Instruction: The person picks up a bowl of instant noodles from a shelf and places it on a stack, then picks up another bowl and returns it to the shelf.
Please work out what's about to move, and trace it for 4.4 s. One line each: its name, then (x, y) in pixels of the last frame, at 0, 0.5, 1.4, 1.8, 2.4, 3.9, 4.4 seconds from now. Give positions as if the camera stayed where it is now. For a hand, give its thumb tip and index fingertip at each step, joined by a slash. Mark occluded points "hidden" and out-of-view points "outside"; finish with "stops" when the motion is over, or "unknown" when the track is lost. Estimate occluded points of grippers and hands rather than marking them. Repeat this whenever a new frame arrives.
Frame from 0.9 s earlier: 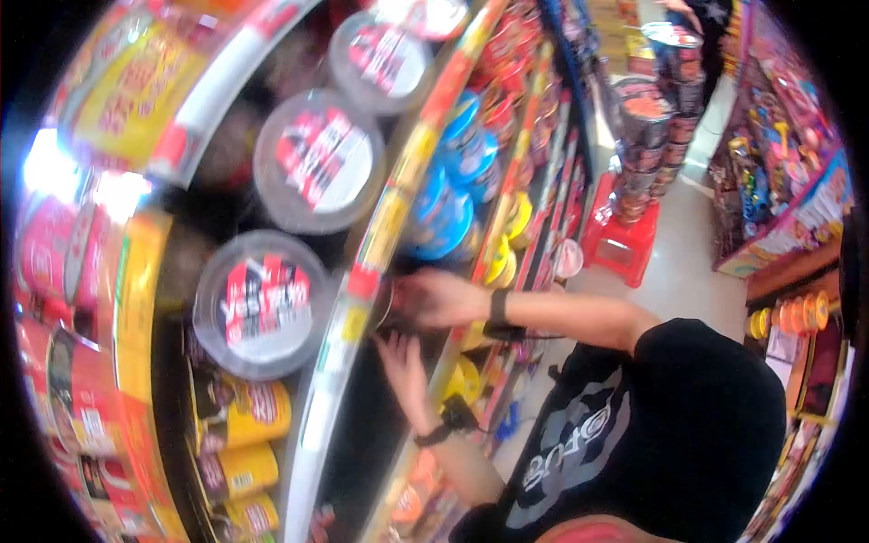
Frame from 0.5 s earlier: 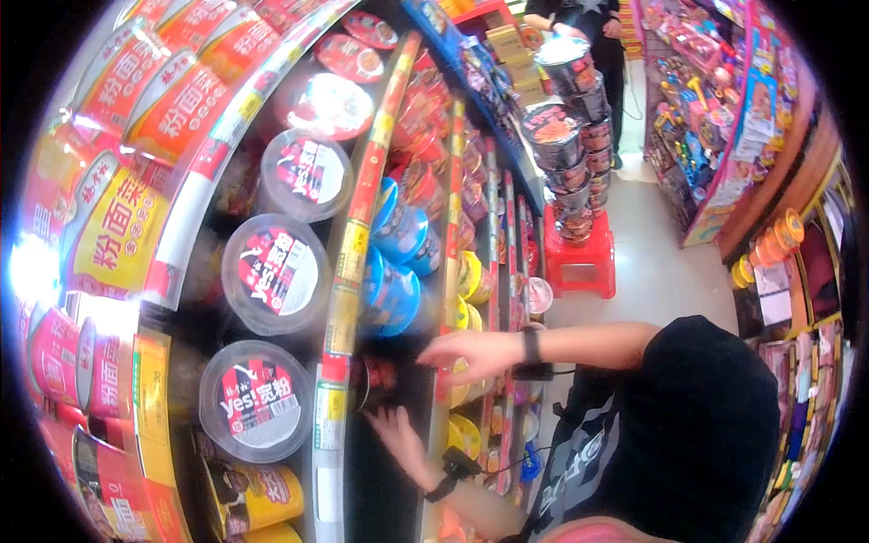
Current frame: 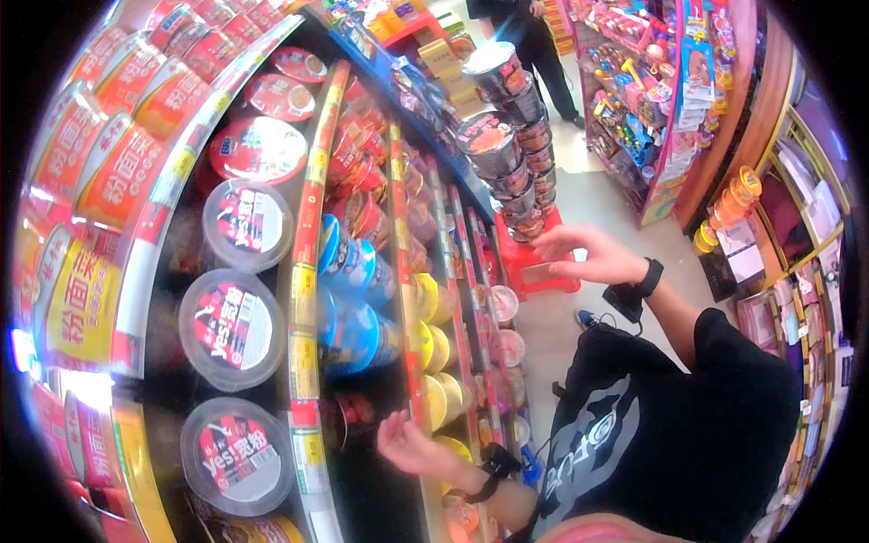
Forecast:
black instant noodle bowl with orange noodle picture: (494, 71) (494, 71) (497, 50) (487, 124) (483, 425) (352, 424) (348, 449)
left hand: (403, 426)/(384, 420) (516, 250)/(511, 242) (533, 66)/(479, 54) (541, 118)/(454, 142) (543, 416)/(497, 488) (381, 425)/(345, 468) (377, 441)/(339, 488)
right hand: (555, 269)/(537, 247) (588, 141)/(573, 123) (531, 60)/(518, 34) (560, 121)/(508, 85) (541, 382)/(462, 381) (381, 408)/(333, 383) (374, 428)/(327, 412)

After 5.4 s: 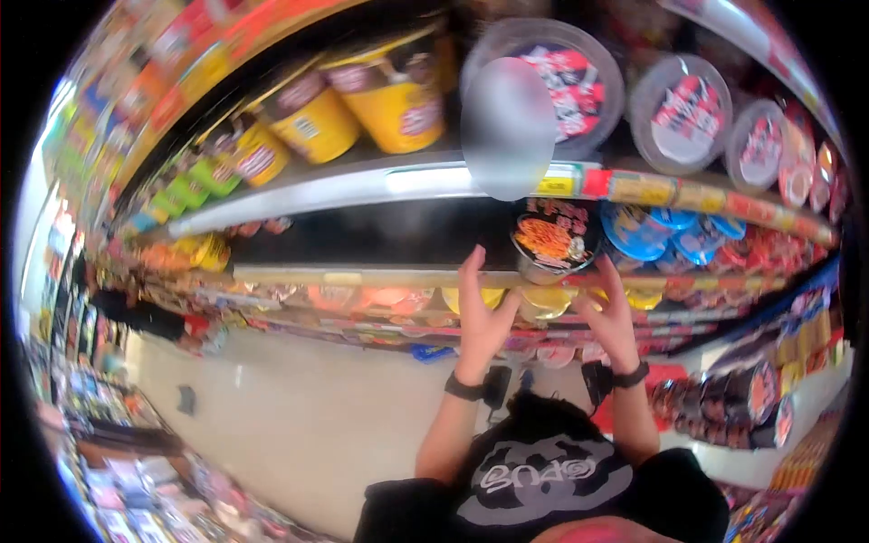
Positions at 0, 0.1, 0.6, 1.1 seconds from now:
left hand: (516, 288)/(483, 248) (485, 301)/(478, 276) (507, 381)/(506, 373) (589, 381)/(588, 376)
right hand: (576, 301)/(604, 257) (577, 313)/(601, 267) (618, 398)/(638, 361) (698, 440)/(713, 418)

